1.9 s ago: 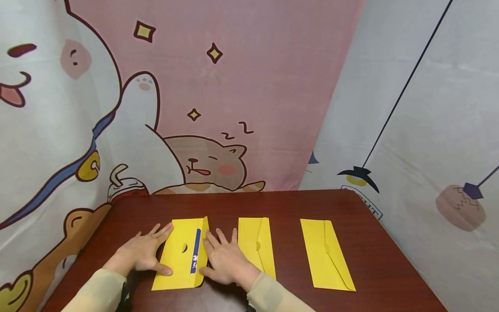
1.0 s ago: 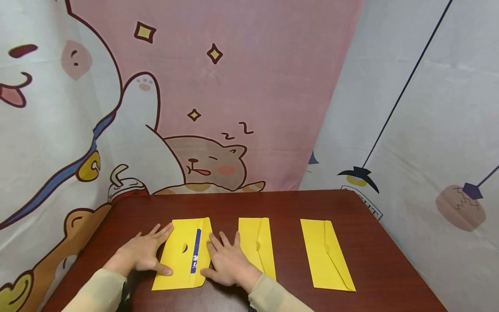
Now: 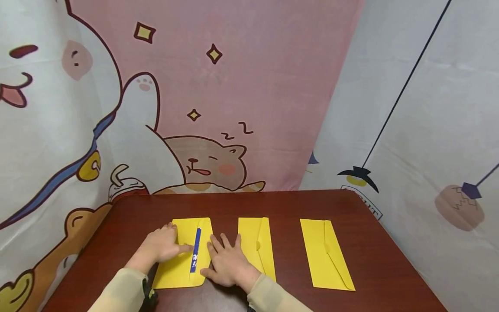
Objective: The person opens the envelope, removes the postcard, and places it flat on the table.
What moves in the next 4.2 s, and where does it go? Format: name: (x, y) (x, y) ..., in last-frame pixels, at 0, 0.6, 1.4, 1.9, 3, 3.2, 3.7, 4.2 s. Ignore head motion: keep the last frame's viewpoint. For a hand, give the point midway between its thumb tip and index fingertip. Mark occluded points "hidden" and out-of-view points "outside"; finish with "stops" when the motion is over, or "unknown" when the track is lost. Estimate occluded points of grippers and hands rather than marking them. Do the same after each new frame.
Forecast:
left hand: (188, 238) (193, 239) (197, 245) (195, 242) stops

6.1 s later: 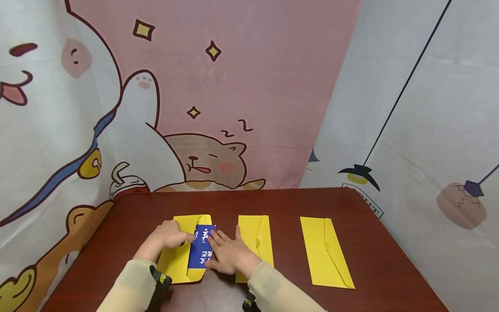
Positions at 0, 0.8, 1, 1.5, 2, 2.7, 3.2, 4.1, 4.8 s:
blue postcard with white characters: hidden hidden hidden hidden (202, 245) (202, 242) (202, 240) (207, 237) (217, 233)

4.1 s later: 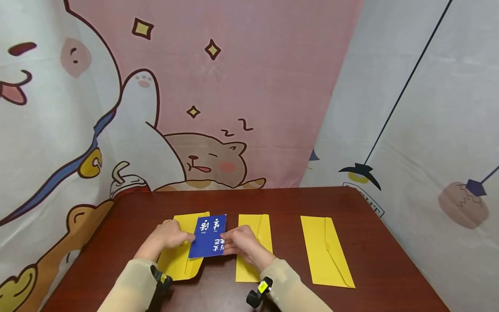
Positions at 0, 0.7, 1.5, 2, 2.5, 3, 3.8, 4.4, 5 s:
blue postcard with white characters: (207, 237) (217, 232) (225, 227) (220, 241) stops
left hand: (191, 238) (191, 237) (191, 236) (191, 237) (191, 238) (191, 239) (250, 242) (254, 246) unknown
right hand: (225, 238) (234, 235) (241, 229) (236, 244) (235, 247) (256, 234) (259, 244) (260, 247) (263, 247)

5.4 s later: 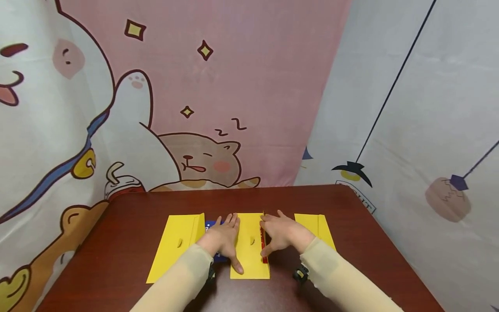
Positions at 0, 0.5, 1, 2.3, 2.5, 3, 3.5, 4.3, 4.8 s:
right hand: (266, 241) (277, 245) (276, 249) (276, 247) (276, 247) (276, 248) (276, 247) (273, 245) (270, 244)

